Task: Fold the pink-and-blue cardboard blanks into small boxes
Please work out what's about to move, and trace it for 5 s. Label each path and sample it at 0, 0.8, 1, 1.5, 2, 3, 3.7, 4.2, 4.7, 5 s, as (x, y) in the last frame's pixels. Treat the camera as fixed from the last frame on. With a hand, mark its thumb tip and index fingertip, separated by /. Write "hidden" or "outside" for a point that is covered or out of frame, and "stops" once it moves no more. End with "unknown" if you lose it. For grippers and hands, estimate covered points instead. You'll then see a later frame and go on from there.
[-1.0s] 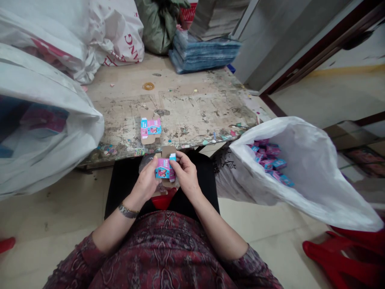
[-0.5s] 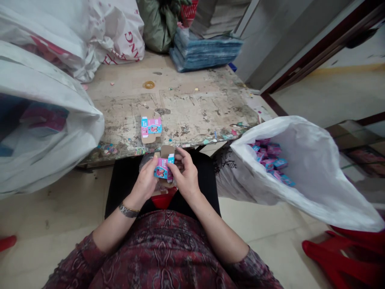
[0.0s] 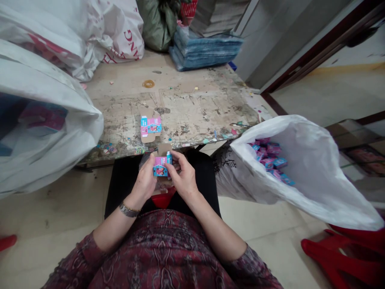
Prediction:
left hand: (154, 152)/(163, 153) (158, 158)/(161, 157) (157, 161)/(159, 157) (156, 162)/(158, 157) (159, 160)/(165, 161) (164, 167)/(165, 158) (165, 167)/(166, 163) stops
right hand: (167, 164)/(168, 152) (167, 167)/(165, 156) (166, 168)/(161, 158) (166, 168)/(158, 159) (167, 167)/(164, 157) (168, 166)/(168, 155) (167, 166)/(160, 164) (169, 165)/(163, 161) (167, 166)/(160, 161) (167, 168)/(159, 161)

